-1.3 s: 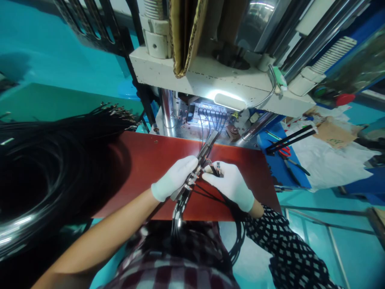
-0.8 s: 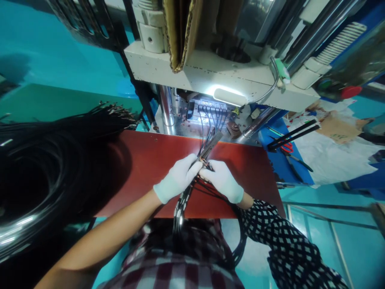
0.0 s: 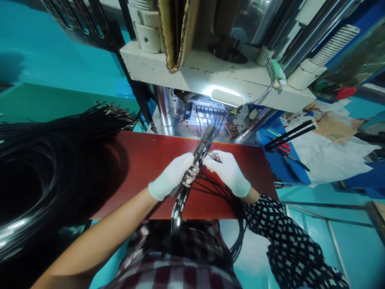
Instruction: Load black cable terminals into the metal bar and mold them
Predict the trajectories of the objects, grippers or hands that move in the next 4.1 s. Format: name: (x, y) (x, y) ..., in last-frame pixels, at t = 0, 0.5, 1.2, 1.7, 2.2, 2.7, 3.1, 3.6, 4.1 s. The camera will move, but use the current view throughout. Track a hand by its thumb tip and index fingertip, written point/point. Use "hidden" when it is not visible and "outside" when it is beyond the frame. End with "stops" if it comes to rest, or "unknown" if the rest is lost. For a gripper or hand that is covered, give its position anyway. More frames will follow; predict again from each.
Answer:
metal terminal holder bar: (195, 161) (196, 161) (198, 163) (199, 163) (198, 163) (200, 164) stops
bunch of black cables with terminals: (237, 209) (237, 211) (239, 212) (239, 212) (240, 212) (242, 214) stops
left hand: (196, 156)/(197, 166) (199, 161)/(193, 170) (199, 162)/(197, 172) (200, 163)/(195, 173) (200, 163)/(196, 173) (202, 165)/(200, 175) (203, 170)/(198, 176) stops
right hand: (203, 158)/(210, 167) (202, 162)/(205, 170) (209, 160)/(213, 166) (212, 159)/(211, 166) (219, 161)/(219, 167) (214, 162)/(218, 168) (211, 163)/(217, 170) (219, 159)/(223, 172) (218, 163)/(219, 175)

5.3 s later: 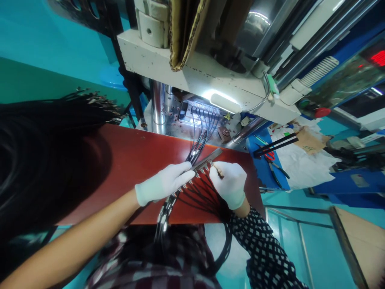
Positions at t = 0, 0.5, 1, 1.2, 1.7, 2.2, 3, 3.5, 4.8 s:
metal terminal holder bar: (193, 170) (187, 169) (183, 170) (183, 171) (180, 170) (178, 170) (171, 168) (169, 169) (218, 171)
bunch of black cables with terminals: (226, 223) (222, 223) (219, 223) (219, 224) (219, 226) (218, 231) (212, 240) (210, 243) (239, 213)
bunch of black cables with terminals: (164, 217) (164, 217) (164, 217) (164, 217) (164, 217) (164, 217) (164, 217) (164, 217) (173, 191)
left hand: (196, 172)/(189, 179) (195, 171)/(187, 180) (195, 170)/(187, 178) (195, 170)/(186, 178) (195, 169)/(186, 178) (194, 169)/(185, 177) (193, 168)/(183, 177) (193, 167)/(185, 177) (211, 122)/(211, 132)
right hand: (215, 166)/(213, 171) (210, 169)/(211, 172) (206, 171)/(208, 174) (203, 173)/(205, 174) (200, 174)/(201, 176) (192, 179)/(195, 183) (187, 184)/(190, 187) (182, 189)/(186, 192) (233, 165)/(226, 163)

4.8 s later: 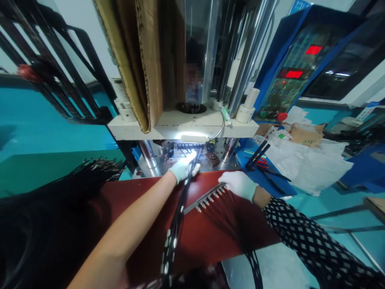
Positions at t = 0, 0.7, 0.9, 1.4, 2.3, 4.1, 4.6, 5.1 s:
metal terminal holder bar: (206, 197) (193, 199) (193, 199) (193, 199) (193, 199) (193, 199) (193, 199) (195, 195)
metal terminal holder bar: (190, 146) (187, 151) (186, 153) (183, 157) (174, 175) (186, 179) (185, 181) (184, 183)
bunch of black cables with terminals: (244, 237) (218, 225) (218, 225) (218, 225) (218, 225) (218, 225) (218, 225) (235, 254)
bunch of black cables with terminals: (173, 233) (172, 215) (175, 207) (158, 265) hidden (119, 241) stops
left hand: (194, 152)/(197, 161) (196, 160)/(198, 164) (196, 159)/(197, 163) (182, 194)/(183, 208) unknown

